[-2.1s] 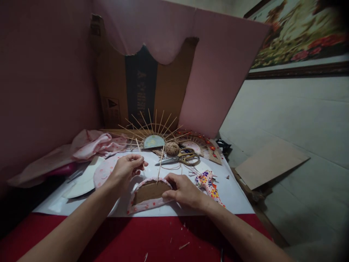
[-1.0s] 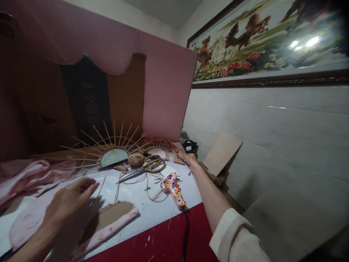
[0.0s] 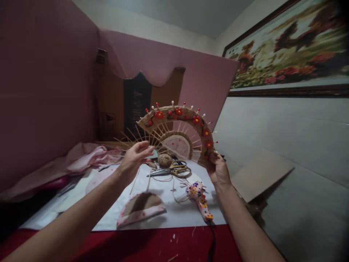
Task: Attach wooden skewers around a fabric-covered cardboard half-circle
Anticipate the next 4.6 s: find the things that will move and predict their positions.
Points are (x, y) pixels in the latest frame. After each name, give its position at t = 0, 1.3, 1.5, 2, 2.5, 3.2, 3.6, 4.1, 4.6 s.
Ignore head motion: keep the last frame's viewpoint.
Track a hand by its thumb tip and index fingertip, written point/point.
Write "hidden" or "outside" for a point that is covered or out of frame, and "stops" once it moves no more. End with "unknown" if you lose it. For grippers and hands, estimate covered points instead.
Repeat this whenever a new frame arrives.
woven fan with red flowers: (176, 135) (143, 151) (143, 151) (145, 150) (147, 149) (142, 147) (149, 147) (212, 145) (184, 141)
left hand: (153, 149)/(150, 144) (131, 155)/(140, 144) (134, 154)/(141, 144) (138, 153)/(145, 144) (133, 151)/(140, 142) (125, 147)/(132, 138) (130, 149)/(139, 142) (128, 147)/(140, 146) (124, 147)/(137, 146)
right hand: (209, 155)/(212, 153) (183, 164)/(185, 162) (183, 164)/(184, 163) (158, 172)/(161, 154) (188, 164)/(183, 151) (176, 174)/(173, 163) (187, 162)/(188, 158) (233, 158)/(242, 159) (205, 143)/(206, 143)

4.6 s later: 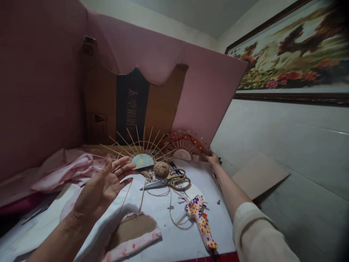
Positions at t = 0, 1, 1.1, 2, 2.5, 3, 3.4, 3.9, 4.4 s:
wooden skewer: (127, 195) (127, 195) (127, 195) (132, 194) (133, 185) (139, 188) (140, 189) (143, 195) (143, 194)
left hand: (113, 160)/(129, 157) (131, 170)/(132, 167) (131, 177)/(131, 175) (125, 201)/(125, 203) (134, 196)/(131, 200) (142, 194)/(139, 197) (144, 199)/(141, 196) (146, 202)/(143, 199) (146, 201)/(143, 197)
right hand: (206, 150)/(206, 149) (193, 146)/(195, 145) (187, 148)/(187, 148) (142, 245)/(151, 212) (141, 250)/(152, 226) (149, 246)/(151, 227) stops

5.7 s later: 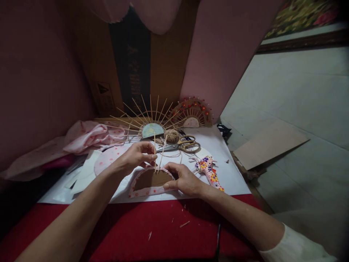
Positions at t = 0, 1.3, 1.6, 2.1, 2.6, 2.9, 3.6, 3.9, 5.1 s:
wooden skewer: (155, 151) (155, 151) (155, 150) (159, 148) (159, 148) (157, 149) (153, 149) (153, 149) (148, 146)
left hand: (160, 157)/(155, 155) (159, 155)/(156, 154) (159, 167)/(158, 161) (159, 169)/(159, 159) (159, 169)/(160, 160) (161, 167)/(162, 161) (159, 162)/(155, 163) (158, 162)/(155, 162) (152, 148)/(153, 150)
right hand: (165, 188)/(163, 176) (165, 187)/(165, 176) (165, 186)/(164, 176) (166, 186)/(164, 175) (166, 185)/(164, 175) (166, 185)/(164, 176) (165, 184)/(163, 172) (166, 183)/(163, 174) (165, 183)/(161, 169)

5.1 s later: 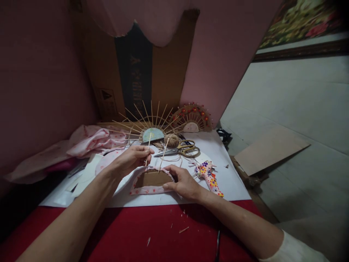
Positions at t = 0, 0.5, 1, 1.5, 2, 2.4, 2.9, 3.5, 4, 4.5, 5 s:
fabric-covered cardboard half-circle: (154, 180) (153, 180) (154, 179) (158, 171) (168, 165) (172, 170) (170, 171) (170, 170) (171, 172) (167, 172) (167, 173)
wooden skewer: (148, 150) (152, 154) (152, 154) (150, 151) (156, 149) (161, 155) (162, 156) (160, 155) (163, 157) (157, 155) (156, 151)
left hand: (152, 152)/(153, 154) (158, 166)/(158, 169) (159, 166)/(158, 170) (159, 168)/(161, 167) (174, 166)/(176, 159) (180, 172)/(179, 167) (180, 172)/(179, 169) (179, 171)/(178, 157) (180, 175)/(185, 162) (179, 172)/(180, 157) (177, 172)/(180, 157)
right hand: (165, 187)/(161, 173) (165, 187)/(161, 173) (165, 186)/(161, 172) (168, 177)/(165, 167) (181, 164)/(176, 156) (180, 166)/(175, 159) (178, 166)/(175, 165) (178, 164)/(175, 163) (176, 164)/(177, 165) (173, 163)/(175, 167) (175, 161)/(174, 167)

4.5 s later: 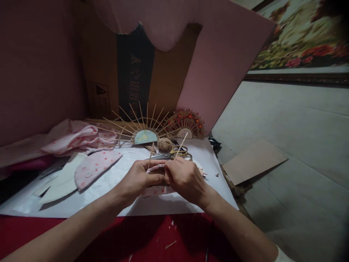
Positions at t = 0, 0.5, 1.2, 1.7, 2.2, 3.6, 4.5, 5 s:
fabric-covered cardboard half-circle: (158, 179) (158, 180) (159, 180) (160, 180) (160, 170) (162, 182) (157, 175) (161, 173)
wooden skewer: (150, 159) (148, 155) (147, 155) (148, 155) (139, 150) (152, 160) (142, 152) (143, 150)
left hand: (171, 180)/(173, 163) (170, 179)/(174, 163) (167, 180)/(173, 164) (165, 179)/(171, 162) (161, 168)/(163, 155) (169, 184)/(175, 166) (161, 171)/(163, 157) (164, 172)/(164, 158)
right hand: (166, 169)/(167, 173) (168, 167)/(167, 173) (170, 169)/(168, 174) (172, 168)/(169, 172) (186, 162)/(186, 162) (172, 171)/(170, 173) (172, 177)/(169, 181) (179, 165)/(173, 164)

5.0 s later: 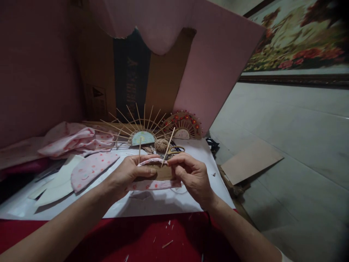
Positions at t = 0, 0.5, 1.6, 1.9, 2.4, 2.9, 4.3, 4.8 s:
fabric-covered cardboard half-circle: (157, 173) (157, 180) (154, 184) (154, 184) (150, 169) (155, 177) (151, 179) (148, 164)
wooden skewer: (140, 151) (147, 157) (146, 158) (145, 158) (134, 149) (142, 154) (141, 155) (131, 145)
left hand: (159, 173)/(161, 158) (163, 181)/(168, 165) (162, 182)/(168, 169) (161, 182)/(167, 169) (155, 168)/(156, 157) (160, 176)/(163, 164) (158, 173)/(159, 163) (152, 163)/(153, 151)
right hand: (174, 165)/(169, 165) (165, 169)/(161, 169) (165, 175)/(163, 177) (164, 175)/(163, 178) (159, 192)/(156, 196) (166, 171)/(166, 173) (160, 183)/(159, 188) (163, 186)/(166, 192)

